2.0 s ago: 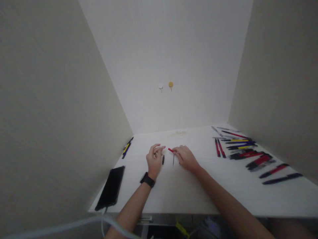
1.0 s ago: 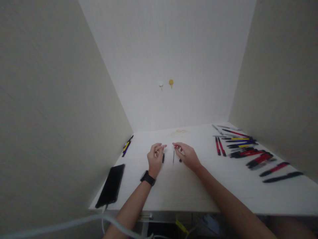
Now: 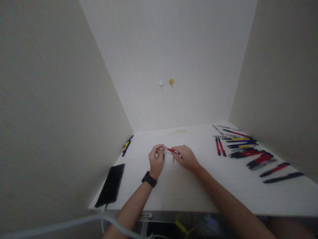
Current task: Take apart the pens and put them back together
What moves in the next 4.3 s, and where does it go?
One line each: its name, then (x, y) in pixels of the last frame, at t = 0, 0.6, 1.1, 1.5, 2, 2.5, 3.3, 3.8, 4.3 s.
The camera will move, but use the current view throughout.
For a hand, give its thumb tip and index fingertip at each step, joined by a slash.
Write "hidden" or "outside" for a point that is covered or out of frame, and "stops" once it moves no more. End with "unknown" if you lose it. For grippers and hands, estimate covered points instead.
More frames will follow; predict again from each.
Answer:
red pen barrel: (172, 151) (172, 150) (180, 144) (182, 143) (186, 141) (174, 149) stops
thin ink refill: (173, 159) (173, 159) (173, 159) (173, 153) (173, 150) (153, 144) (155, 145) (159, 146) (166, 148)
left hand: (164, 148)/(164, 146) (164, 148)/(167, 146) (168, 149)/(169, 147) (174, 157)/(173, 159) (167, 154)/(171, 150) (155, 145)/(155, 145) (157, 145)/(156, 146) (161, 146)/(160, 146) (162, 146)/(167, 147)
right hand: (172, 153)/(170, 151) (173, 152)/(171, 150) (180, 143)/(180, 144) (182, 142)/(182, 142) (185, 141)/(185, 141) (174, 150)/(172, 149) (175, 150)/(172, 149) (174, 151)/(171, 150) (172, 152)/(171, 151)

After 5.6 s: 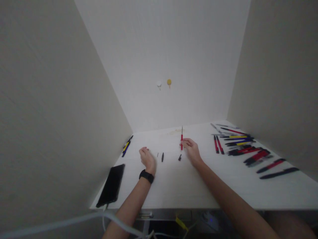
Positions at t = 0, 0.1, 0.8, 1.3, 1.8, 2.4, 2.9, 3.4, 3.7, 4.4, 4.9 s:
red pen barrel: (182, 142) (181, 142) (181, 143) (181, 142) (180, 142) (176, 145) (174, 147) (174, 147) (174, 147) (173, 149) (176, 145)
thin ink refill: (182, 130) (181, 131) (180, 131) (180, 131) (180, 131) (167, 143) (165, 146) (164, 146) (165, 147) (165, 148) (169, 139)
small pen spring: (158, 155) (158, 155) (157, 153) (157, 152) (157, 150) (157, 146) (158, 146) (159, 146) (160, 146) hidden hidden
left hand: (144, 149)/(146, 149) (145, 149)/(147, 149) (155, 154)/(157, 151) (156, 152)/(157, 151) (154, 148)/(158, 151) (155, 145)/(157, 146) (155, 144)/(157, 146) (155, 144)/(157, 146) (156, 145)/(158, 146) (161, 147)/(160, 146) (165, 150)/(162, 152)
right hand: (181, 142)/(182, 141) (181, 142)/(182, 141) (180, 142)/(181, 142) (180, 142)/(181, 142) (180, 142)/(181, 142) (177, 146)/(175, 146) (176, 147)/(174, 148) (176, 147)/(174, 148) (176, 147)/(174, 148) (175, 150)/(173, 150) (178, 147)/(175, 146)

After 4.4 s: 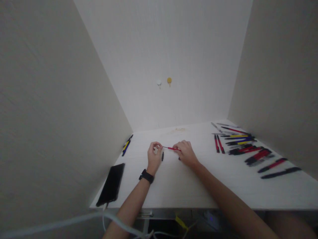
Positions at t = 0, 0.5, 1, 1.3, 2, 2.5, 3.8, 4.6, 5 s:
thin ink refill: (165, 147) (169, 138) (169, 138) (166, 144) (165, 146) (167, 146) hidden hidden hidden
black pen grip tip: (163, 156) (163, 152) (163, 148) (156, 144) (156, 144) (161, 145) (163, 146) stops
left hand: (161, 147)/(160, 145) (165, 149)/(162, 151) (164, 149)/(166, 147) (156, 144)/(156, 144) (155, 143)/(157, 146) (161, 145)/(160, 144) (163, 146)/(162, 145) (163, 146)/(163, 145) (166, 149)/(166, 146)

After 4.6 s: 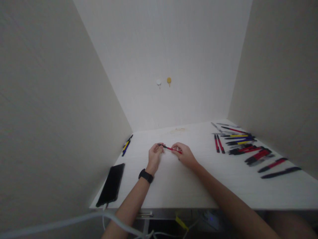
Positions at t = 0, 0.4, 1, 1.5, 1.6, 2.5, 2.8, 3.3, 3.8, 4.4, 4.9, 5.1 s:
red pen barrel: (173, 149) (173, 150) (172, 150) (171, 150) (174, 150) (172, 150) (172, 150) (171, 149) (173, 150) (172, 151) (185, 141) (188, 142)
black pen grip tip: (163, 146) (164, 147) (164, 147) (164, 147) (164, 147) (164, 147) (164, 147) (163, 147) (164, 147) (164, 148) (184, 131) (189, 131)
left hand: (163, 146)/(163, 145) (166, 149)/(166, 146) (165, 147)/(166, 146) (164, 147)/(164, 146) (164, 147)/(164, 146) (164, 147)/(164, 146) (164, 147)/(164, 146) (164, 147)/(164, 146) (164, 147)/(164, 147) (165, 148)/(165, 148) (179, 160)/(181, 150) (180, 161)/(184, 156)
right hand: (172, 151)/(172, 150) (174, 149)/(173, 154) (173, 150)/(173, 154) (172, 149)/(172, 152) (170, 151)/(172, 150) (171, 150)/(172, 154) (171, 150)/(173, 153) (172, 150)/(173, 152) (170, 151)/(174, 151) (172, 151)/(173, 154) (185, 138)/(182, 144) (189, 136)/(185, 143)

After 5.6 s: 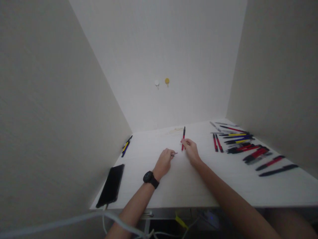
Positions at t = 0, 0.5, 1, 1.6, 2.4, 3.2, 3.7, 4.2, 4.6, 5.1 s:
red pen barrel: (183, 142) (180, 145) (178, 146) (178, 148) hidden (214, 148) (211, 144) stops
black pen grip tip: (184, 131) (188, 137) (187, 137) (181, 137) (187, 137) (198, 137) (206, 137) stops
black pen clicker cap: (174, 154) (171, 151) (171, 152) (176, 155) hidden (216, 151) stops
blue pen with black grip: (125, 151) (125, 151) (125, 151) (125, 151) (125, 151) (125, 151) (125, 151) (140, 146) (157, 144) (176, 152)
left hand: (172, 156)/(176, 154) (171, 153)/(172, 154) (172, 154)/(172, 154) (177, 158)/(176, 159) (179, 159)/(178, 162) (166, 151)/(166, 151) (137, 149)/(133, 149) (137, 151)/(137, 149) (154, 150)/(154, 149) (174, 158)/(174, 159)
right hand: (182, 139)/(182, 143) (180, 142)/(181, 144) (178, 143)/(179, 144) (176, 143)/(178, 147) (191, 144)/(188, 139) (197, 142)/(197, 141) (187, 146)/(187, 146) (182, 147)/(182, 149) (173, 151)/(171, 153) (176, 146)/(175, 149)

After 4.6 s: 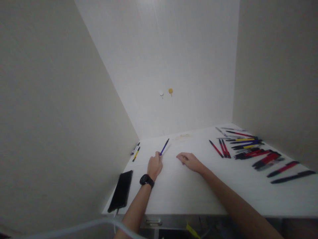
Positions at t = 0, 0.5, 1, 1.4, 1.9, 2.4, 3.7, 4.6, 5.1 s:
blue pen with black grip: (162, 150) (180, 156) (185, 150) (180, 155) (178, 157) (178, 160) (175, 157) (174, 158) (173, 154)
left hand: (160, 156)/(161, 156) (180, 164)/(180, 165) (170, 149)/(176, 158) (170, 150)/(173, 149) (170, 151)/(171, 148) (171, 152)/(172, 154) (167, 150)/(169, 153) (169, 154)/(168, 152) (167, 150)/(168, 150)
right hand: (179, 157)/(177, 159) (182, 152)/(180, 155) (183, 149)/(181, 153) (180, 157)/(181, 160) (180, 159)/(176, 164) (179, 162)/(179, 169) (177, 160)/(180, 167) (175, 160)/(178, 168) (175, 157)/(175, 161)

